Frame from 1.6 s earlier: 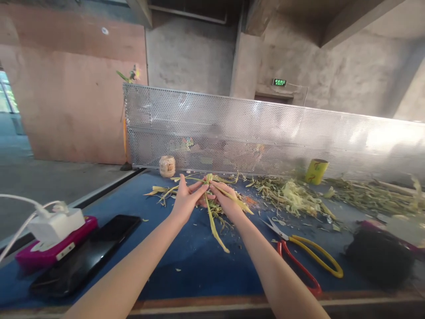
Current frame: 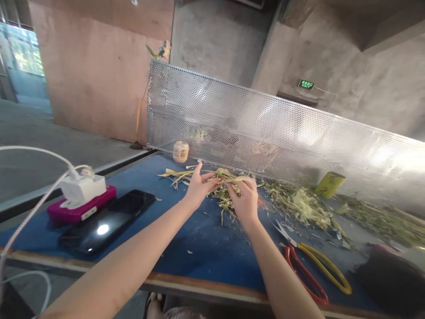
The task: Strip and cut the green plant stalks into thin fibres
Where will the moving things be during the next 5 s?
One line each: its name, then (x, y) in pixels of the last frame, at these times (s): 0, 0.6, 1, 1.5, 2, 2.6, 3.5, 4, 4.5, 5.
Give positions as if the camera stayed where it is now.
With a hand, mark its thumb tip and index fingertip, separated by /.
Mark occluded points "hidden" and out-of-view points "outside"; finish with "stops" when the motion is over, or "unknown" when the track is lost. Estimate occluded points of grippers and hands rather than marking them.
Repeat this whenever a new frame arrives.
tangled green stalk scrap: (224, 205) (224, 205) (224, 205) (224, 205) (214, 244) stops
left hand: (220, 179)/(200, 162) (222, 182)/(207, 163) (222, 182)/(205, 162) (219, 180)/(198, 162) (224, 186)/(209, 160) (226, 191)/(214, 164) (223, 188)/(208, 164) (224, 185)/(216, 167) (226, 186)/(220, 168) (228, 191)/(222, 172)
right hand: (229, 185)/(227, 183) (228, 183)/(227, 181) (230, 182)/(230, 182) (227, 189)/(221, 187) (227, 188)/(224, 187) (226, 187)/(222, 183) (224, 188)/(227, 184) (227, 186)/(229, 186) (227, 186)/(233, 180) (237, 179)/(233, 182)

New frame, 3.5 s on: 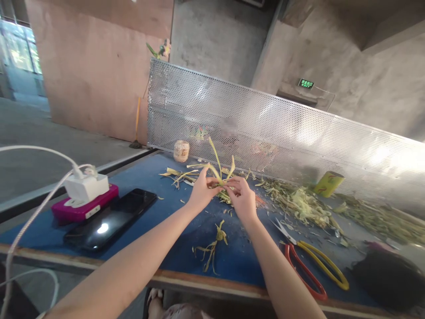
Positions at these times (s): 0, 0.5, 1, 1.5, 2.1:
yellow-green plant stalk with long leaves: (222, 181) (227, 181) (229, 181) (231, 180) (226, 184)
left hand: (225, 187)/(209, 163) (226, 183)/(217, 166) (228, 185)/(221, 168) (230, 190)/(224, 171) (228, 186)/(225, 176)
right hand: (226, 187)/(229, 183) (228, 185)/(230, 185) (229, 185)/(235, 179) (239, 178)/(235, 180) (238, 183)/(235, 191)

